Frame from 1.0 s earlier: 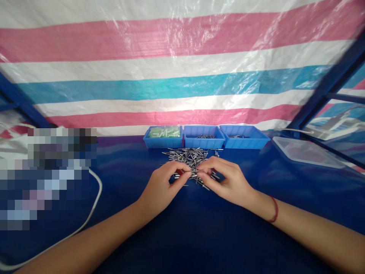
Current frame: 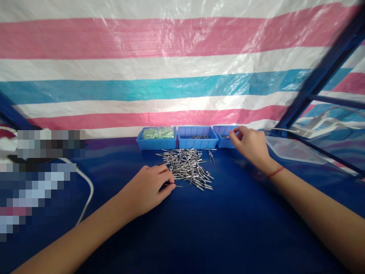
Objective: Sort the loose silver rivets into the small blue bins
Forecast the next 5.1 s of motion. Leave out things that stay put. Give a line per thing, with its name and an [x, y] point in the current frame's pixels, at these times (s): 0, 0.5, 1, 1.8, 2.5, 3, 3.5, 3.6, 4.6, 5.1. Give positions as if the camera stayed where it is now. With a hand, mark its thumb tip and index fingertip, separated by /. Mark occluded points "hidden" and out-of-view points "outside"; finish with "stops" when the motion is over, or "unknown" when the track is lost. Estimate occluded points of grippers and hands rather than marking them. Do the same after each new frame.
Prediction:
silver rivet: [177, 186] [188, 178] [187, 176] [189, 173] [199, 149] [230, 137] hidden hidden hidden hidden
left hand: [174, 184]/[173, 187] [183, 177]/[184, 178] [183, 175]/[184, 175] [186, 178]/[188, 176] [181, 176]/[181, 167] [180, 177]/[185, 178] [194, 190]/[197, 189] [193, 190]/[195, 188] [181, 178]/[184, 175] [178, 171]/[180, 174]
right hand: [231, 133]/[232, 135] [190, 184]/[190, 178] [190, 181]/[189, 183] [191, 175]/[191, 175] [207, 152]/[205, 155] [236, 133]/[238, 135] [211, 146]/[213, 147] [203, 157]/[205, 158] [195, 175]/[198, 180] [190, 177]/[190, 182]

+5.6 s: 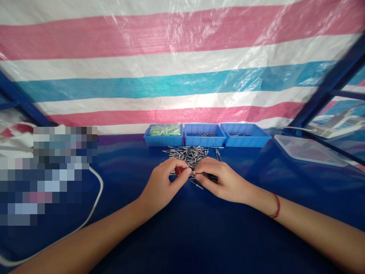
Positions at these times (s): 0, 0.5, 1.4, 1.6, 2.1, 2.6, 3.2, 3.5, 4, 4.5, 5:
silver rivet: [193, 173] [193, 171] [223, 131] [241, 133] hidden hidden hidden hidden hidden hidden hidden
silver rivet: [197, 185] [197, 185] [197, 185] [197, 185] [198, 185] [198, 181] [196, 175] [195, 172] [195, 172] [199, 168] [220, 141]
left hand: [187, 170]/[187, 172] [186, 170]/[187, 172] [186, 171]/[191, 166] [187, 174]/[193, 174] [193, 183]/[197, 183] [191, 178]/[192, 180] [192, 174]/[193, 174] [190, 173]/[192, 170] [191, 173]/[193, 172] [188, 171]/[191, 170] [189, 176]/[192, 170]
right hand: [196, 176]/[195, 182] [197, 174]/[196, 178] [228, 137]/[226, 140] [244, 129]/[243, 131] [224, 142]/[224, 144] [197, 185]/[199, 184] [197, 179]/[195, 179] [198, 175]/[195, 177] [198, 177]/[195, 178] [200, 173]/[197, 171] [226, 143]/[224, 146]

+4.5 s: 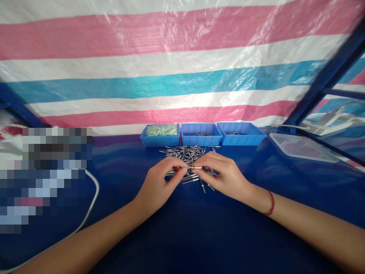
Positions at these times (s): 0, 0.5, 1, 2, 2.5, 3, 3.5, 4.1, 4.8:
silver rivet: [195, 167] [216, 140] hidden hidden hidden hidden hidden hidden hidden
silver rivet: [192, 180] [192, 180] [194, 181] [194, 181] [190, 171] [189, 171] [189, 170] [191, 171] [235, 126]
left hand: [184, 170]/[187, 169] [186, 175]/[189, 170] [188, 180]/[189, 182] [190, 182]/[189, 183] [187, 173]/[188, 172] [185, 170]/[186, 172] [185, 170]/[187, 171] [186, 172]/[188, 174] [187, 177]/[192, 177]
right hand: [196, 172]/[193, 171] [221, 142]/[220, 145] [239, 130]/[245, 133] [194, 187]/[197, 184] [192, 176]/[191, 175] [192, 175]/[192, 177] [193, 172]/[195, 176] [195, 171]/[197, 176] [238, 126]/[240, 130]

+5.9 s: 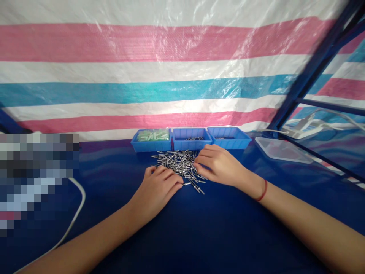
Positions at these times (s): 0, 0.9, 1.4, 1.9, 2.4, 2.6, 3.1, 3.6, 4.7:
silver rivet: [186, 184] [182, 175] [182, 176] [181, 177] [181, 177] [182, 177] [185, 167] [226, 134] hidden
silver rivet: hidden [181, 187] [181, 187] [181, 187] [181, 187] [181, 187] [181, 187] [184, 188] [180, 177]
left hand: [181, 184]/[182, 185] [177, 177]/[178, 175] [177, 176]/[179, 178] [176, 177]/[178, 174] [176, 177]/[180, 176] [176, 177]/[179, 177] [176, 180]/[179, 170] [180, 187]/[181, 190] [176, 177]/[178, 177]
right hand: [195, 165]/[198, 168] [185, 177]/[184, 180] [183, 179]/[183, 181] [183, 181]/[183, 184] [183, 181]/[183, 184] [184, 179]/[185, 182] [192, 167]/[190, 168] [230, 131]/[229, 130] [182, 183]/[180, 186]

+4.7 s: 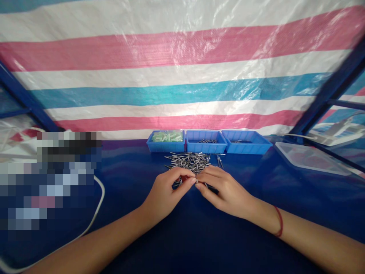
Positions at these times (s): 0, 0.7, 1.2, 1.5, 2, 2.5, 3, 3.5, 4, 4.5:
silver rivet: [197, 180] [199, 174] [232, 136] hidden hidden hidden hidden hidden hidden hidden
silver rivet: hidden hidden hidden hidden [190, 180] [196, 178] [196, 179] [197, 179] [199, 173] [238, 133]
left hand: [192, 179]/[195, 179] [190, 177]/[192, 175] [190, 179]/[194, 177] [187, 180]/[189, 176] [187, 179]/[188, 182] [192, 178]/[194, 180] [193, 180]/[194, 180] [193, 179]/[194, 179] [188, 175]/[191, 176] [184, 173]/[185, 171]
right hand: [198, 185]/[195, 188] [205, 177]/[199, 176] [236, 140]/[233, 140] [245, 137]/[245, 137] [220, 155]/[217, 156] [198, 182]/[195, 183] [197, 185]/[194, 186] [198, 182]/[196, 184] [204, 175]/[201, 175] [241, 136]/[239, 137]

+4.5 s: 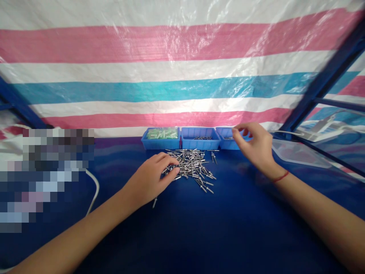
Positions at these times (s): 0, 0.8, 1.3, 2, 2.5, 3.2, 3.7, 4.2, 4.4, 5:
silver rivet: [155, 202] [174, 182] [188, 176] [187, 174] [195, 162] hidden hidden hidden hidden hidden
silver rivet: hidden hidden hidden hidden hidden [183, 189] [190, 179] [189, 175] stops
left hand: [178, 169]/[179, 167] [167, 187]/[164, 194] [187, 179]/[185, 185] [186, 177]/[188, 177] [184, 176]/[185, 172] [179, 184]/[179, 186] [187, 180]/[187, 182] [185, 174]/[187, 175] stops
right hand: [234, 132]/[232, 133] [204, 162]/[201, 161] [190, 178]/[189, 179] [195, 175]/[191, 175] [199, 162]/[197, 166] [217, 142]/[215, 149] [190, 182]/[189, 185] [192, 178]/[191, 186] [191, 179]/[189, 184] [193, 175]/[190, 178]

